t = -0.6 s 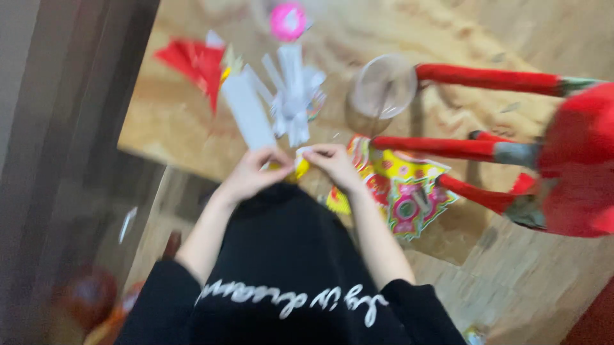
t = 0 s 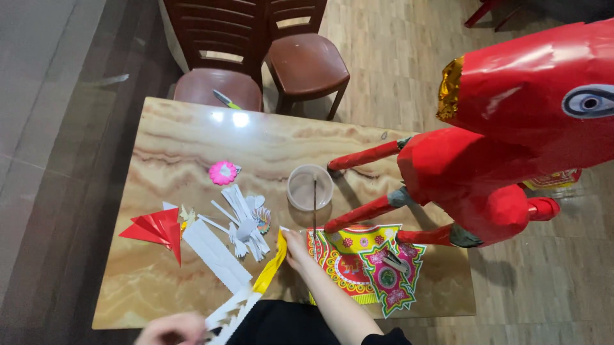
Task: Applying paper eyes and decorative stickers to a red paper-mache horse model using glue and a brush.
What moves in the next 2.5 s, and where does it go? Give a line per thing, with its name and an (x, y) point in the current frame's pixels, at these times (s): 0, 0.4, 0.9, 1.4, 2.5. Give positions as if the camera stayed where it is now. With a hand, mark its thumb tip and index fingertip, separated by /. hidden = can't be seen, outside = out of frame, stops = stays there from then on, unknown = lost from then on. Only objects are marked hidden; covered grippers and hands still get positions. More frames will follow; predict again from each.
plain yellow paper strip: (272, 265) (254, 274) (254, 254) stops
serrated gold paper trim with white back: (230, 314) outside (239, 278) (492, 274) (594, 270)
left hand: (201, 323)/(201, 319) (101, 322)/(99, 323) (243, 273)/(242, 266) (501, 292)/(517, 284) outside
right hand: (282, 229)/(276, 231) (254, 235)/(257, 232) (259, 277)/(257, 265) (472, 281)/(473, 268) (595, 259)/(610, 251)

